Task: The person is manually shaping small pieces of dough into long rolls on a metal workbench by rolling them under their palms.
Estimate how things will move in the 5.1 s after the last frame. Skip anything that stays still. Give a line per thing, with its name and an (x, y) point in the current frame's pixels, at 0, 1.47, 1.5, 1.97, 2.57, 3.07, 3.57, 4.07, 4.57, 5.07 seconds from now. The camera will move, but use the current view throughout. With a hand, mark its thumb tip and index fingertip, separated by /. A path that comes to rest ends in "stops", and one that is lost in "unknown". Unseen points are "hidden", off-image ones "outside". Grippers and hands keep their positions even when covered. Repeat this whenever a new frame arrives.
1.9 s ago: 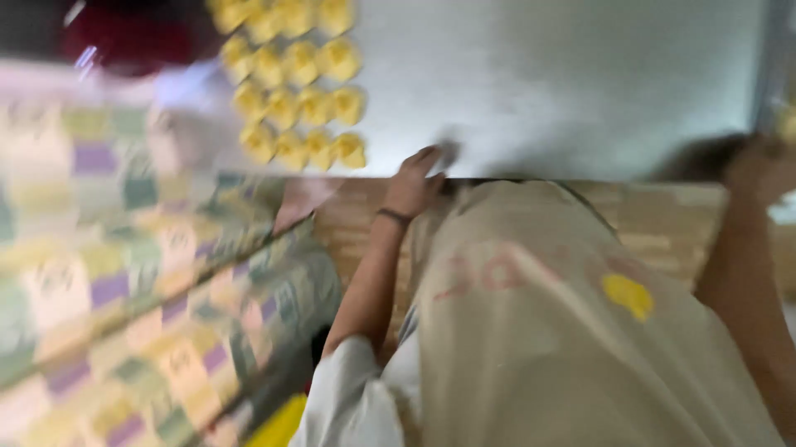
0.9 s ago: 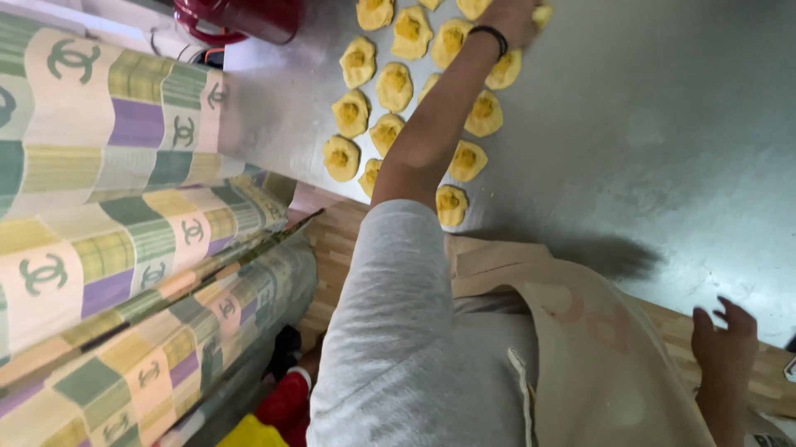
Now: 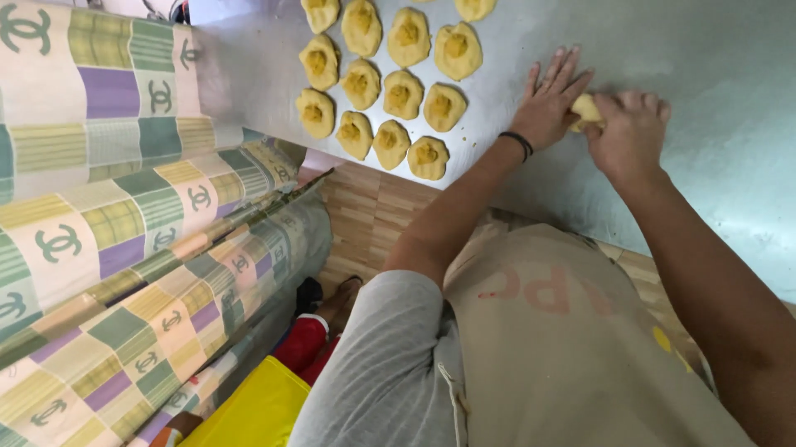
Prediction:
yellow filled dough piece: (588, 110) (583, 118) (581, 123) (582, 131) (595, 108) (670, 152) hidden hidden hidden hidden
yellow filled dough piece: (474, 6) (474, 6) (474, 6) (474, 6) outside outside (608, 107) (609, 116) (597, 125) (597, 126)
left hand: (572, 114)/(591, 72) (567, 129)/(588, 95) (564, 131)/(590, 100) (562, 134)/(586, 102) (468, 10)/outside outside (604, 102)/(612, 86) (603, 108)/(611, 98) (585, 122)/(597, 77) (592, 124)/(601, 79)
right hand: (587, 125)/(594, 102) (575, 129)/(598, 114) (574, 128)/(597, 118) (568, 139)/(592, 113) (563, 67)/(598, 32) (678, 180)/(684, 152) (692, 171)/(711, 147) (606, 115)/(626, 81) (597, 125)/(618, 106) (599, 125)/(615, 100)

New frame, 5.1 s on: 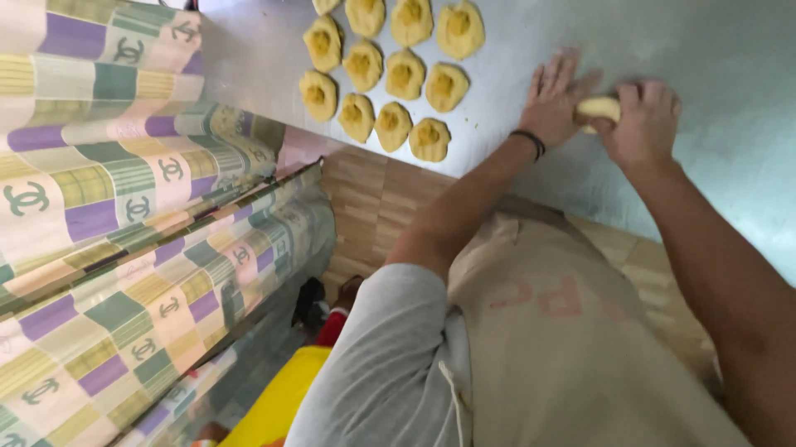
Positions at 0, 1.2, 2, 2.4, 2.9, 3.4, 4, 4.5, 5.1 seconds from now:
yellow filled dough piece: (598, 110) (602, 119) (590, 91) outside hidden hidden hidden hidden hidden
yellow filled dough piece: (460, 29) (460, 29) (460, 29) (460, 29) (460, 29) (454, 17) (580, 119) (585, 116) (587, 123)
left hand: (594, 111)/(602, 64) (591, 128)/(605, 87) (460, 168)/(468, 146) (480, 166)/(485, 147) (518, 139)/(523, 120) outside (587, 116)/(596, 107) (574, 109)/(586, 91) (577, 128)/(590, 93)
right hand: (600, 110)/(616, 85) (591, 130)/(610, 107) (559, 82)/(591, 38) outside unknown

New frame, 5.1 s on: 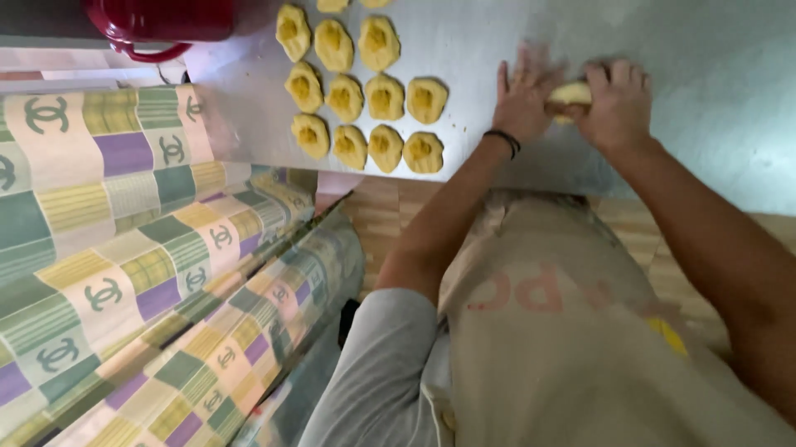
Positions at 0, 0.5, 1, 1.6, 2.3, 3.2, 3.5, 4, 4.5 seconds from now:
yellow filled dough piece: (571, 98) (576, 95) (571, 107) (551, 122) (558, 116) hidden hidden outside outside
yellow filled dough piece: (427, 99) (427, 99) (427, 99) (427, 99) (439, 108) (525, 73) (520, 71) (447, 72) (475, 79)
left hand: (569, 102)/(574, 64) (559, 122)/(575, 77) (560, 117)/(578, 80) (551, 129)/(562, 93) (449, 120)/(439, 93) (523, 63)/(531, 57) (521, 64)/(530, 59) (457, 78)/(461, 55) (479, 87)/(476, 46)
right hand: (572, 107)/(589, 73) (573, 109)/(599, 87) (564, 114)/(586, 93) (553, 102)/(571, 70) (536, 131)/(537, 86) (454, 131)/(444, 112) (488, 141)/(483, 146) (462, 67)/(472, 63) (497, 93)/(510, 60)

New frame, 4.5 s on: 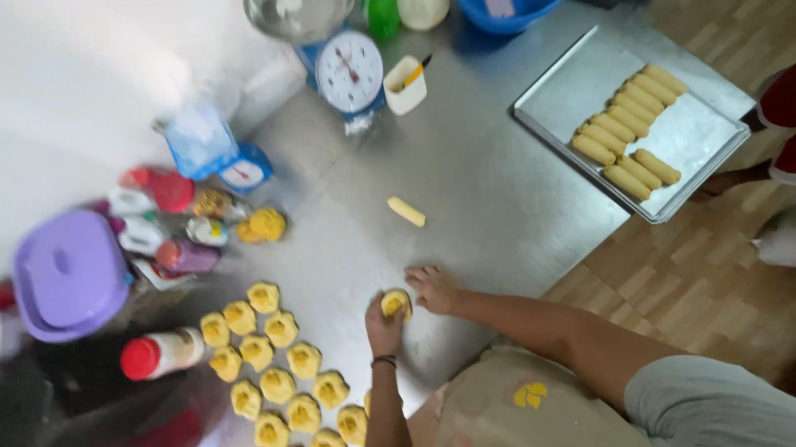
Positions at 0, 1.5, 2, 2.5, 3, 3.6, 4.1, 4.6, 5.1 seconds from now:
yellow filled dough piece: (396, 304) (385, 305) (390, 301) (403, 309) (404, 305) (398, 304) (405, 302) (418, 316) (415, 311)
left hand: (403, 307)/(384, 290) (369, 287)/(357, 283) (382, 298)/(376, 294) (398, 307)/(390, 310) (412, 304)/(380, 292) (407, 317)/(390, 298) (419, 323)/(404, 301) (421, 318)/(398, 300) (425, 318)/(405, 302)
right hand: (416, 301)/(407, 281) (501, 260)/(494, 251) (505, 254)/(497, 246) (419, 308)/(401, 289) (413, 306)/(397, 297) (413, 314)/(399, 293) (413, 312)/(409, 292) (418, 316)/(413, 301) (427, 318)/(414, 300)

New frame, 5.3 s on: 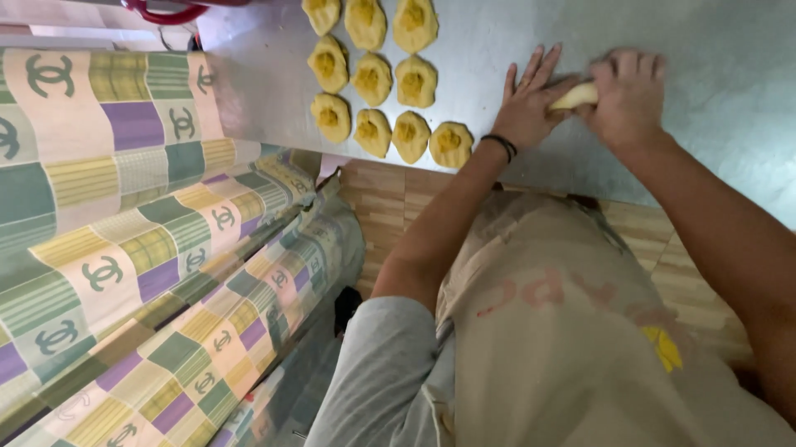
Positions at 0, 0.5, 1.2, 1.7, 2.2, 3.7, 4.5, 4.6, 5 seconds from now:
yellow filled dough piece: (576, 97) (562, 103) (587, 93) hidden hidden outside stops
yellow filled dough piece: (450, 144) (450, 144) (472, 143) (579, 74) (574, 76) (573, 82) (584, 78) (584, 47) (654, 71)
left hand: (572, 105)/(582, 63) (567, 116)/(568, 69) (474, 153)/(468, 137) (575, 58)/(592, 42) (558, 81)/(573, 42) (570, 96)/(578, 60) (476, 138)/(473, 106) (481, 145)/(483, 115) (476, 170)/(472, 145)
right hand: (580, 96)/(599, 68) (561, 77)/(578, 44) (547, 118)/(550, 66) outside (583, 86)/(585, 50) (576, 98)/(587, 74) (538, 85)/(552, 44) (535, 14)/outside (643, 82)/(647, 46)

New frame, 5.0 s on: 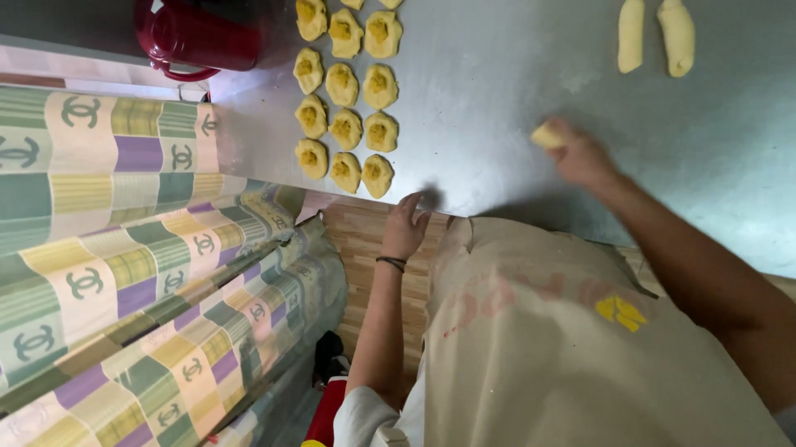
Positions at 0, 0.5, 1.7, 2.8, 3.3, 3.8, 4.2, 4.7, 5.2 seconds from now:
yellow filled dough piece: (550, 137) (697, 32) (698, 52) hidden hidden hidden hidden hidden hidden
yellow filled dough piece: (391, 3) (391, 3) (508, 130) (509, 122) (507, 129) (505, 143) (500, 133) (496, 148) (484, 152)
left hand: (428, 214)/(425, 193) (470, 197)/(468, 175) (512, 124)/(522, 107) (510, 147)/(519, 113) (509, 140)/(513, 114) (503, 153)/(509, 122) (506, 149)/(509, 115) (502, 159)/(510, 133) (434, 166)/(433, 142)
right hand: (552, 147)/(551, 120) (685, 41)/(719, 18) (583, 166)/(593, 141) (522, 139)/(536, 114) (510, 141)/(521, 123) (508, 150)/(524, 128) (510, 151)/(518, 132) (507, 159)/(520, 137) (478, 181)/(490, 149)

